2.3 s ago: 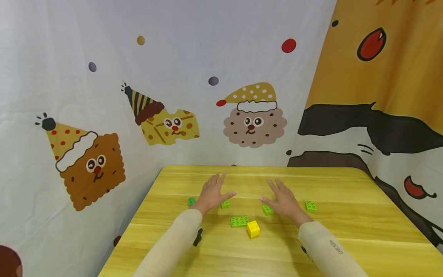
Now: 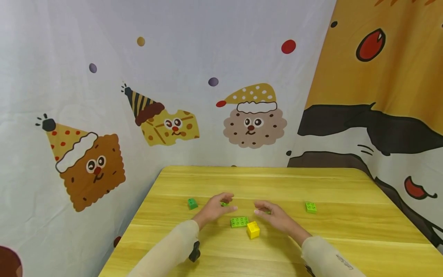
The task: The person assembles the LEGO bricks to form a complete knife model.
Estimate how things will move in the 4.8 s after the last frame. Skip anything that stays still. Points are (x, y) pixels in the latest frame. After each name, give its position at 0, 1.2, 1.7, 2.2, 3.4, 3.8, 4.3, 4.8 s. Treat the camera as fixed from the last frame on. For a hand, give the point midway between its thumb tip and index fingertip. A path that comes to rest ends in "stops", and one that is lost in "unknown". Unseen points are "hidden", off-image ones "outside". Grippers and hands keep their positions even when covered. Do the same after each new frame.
long lime green brick: (239, 222) (239, 222) (240, 221) (239, 221) (236, 216) (233, 210) (240, 209) (246, 212)
left hand: (236, 202) (237, 216) (239, 223) (239, 225) (235, 219) (231, 214) (238, 213) (245, 215)
right hand: (256, 208) (255, 227) (254, 229) (255, 227) (254, 225) stops

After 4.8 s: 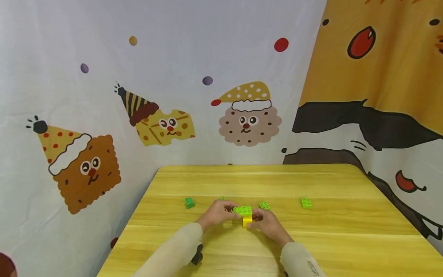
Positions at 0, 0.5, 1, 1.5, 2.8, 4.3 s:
left hand: (241, 213) (245, 216) (246, 218) (246, 218) (246, 218) (231, 202)

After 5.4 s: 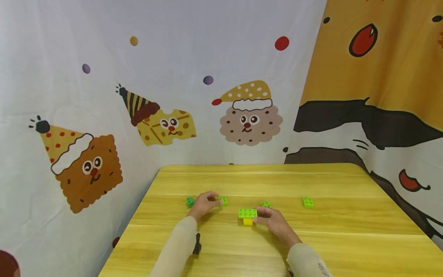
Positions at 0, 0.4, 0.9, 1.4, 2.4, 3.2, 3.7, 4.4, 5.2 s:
small lime green square brick: (224, 201) (223, 201) (223, 200) (222, 200) (228, 195) (233, 197) (238, 200) (244, 204) (247, 208)
left hand: (222, 200) (223, 202) (223, 202) (222, 202) (229, 198) (234, 200) (239, 202) (246, 206) (248, 212)

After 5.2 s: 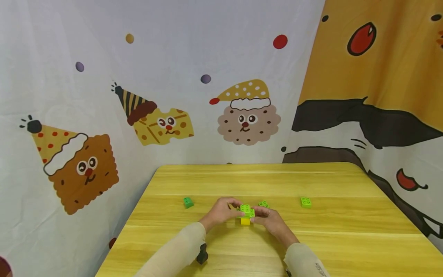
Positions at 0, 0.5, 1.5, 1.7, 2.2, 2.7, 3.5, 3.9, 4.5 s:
right hand: (252, 215) (252, 215) (252, 215) (252, 215) (252, 215) (252, 215) (251, 215) (252, 215) (264, 206)

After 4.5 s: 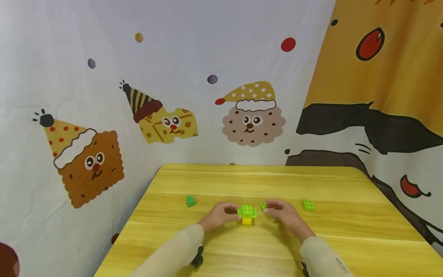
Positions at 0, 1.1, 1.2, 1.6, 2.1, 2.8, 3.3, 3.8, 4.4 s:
small lime green square brick: (264, 206) (265, 207) (265, 207) (265, 208) (264, 207) (263, 202) (261, 201) (257, 200) (251, 203)
right hand: (267, 207) (268, 207) (268, 208) (268, 209) (267, 209) (266, 204) (263, 202) (259, 201) (252, 206)

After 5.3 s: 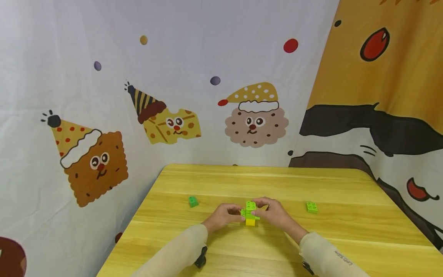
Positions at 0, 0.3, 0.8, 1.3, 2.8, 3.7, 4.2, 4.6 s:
right hand: (252, 207) (252, 207) (251, 208) (251, 208) (252, 208) (253, 209) (262, 205) (278, 195)

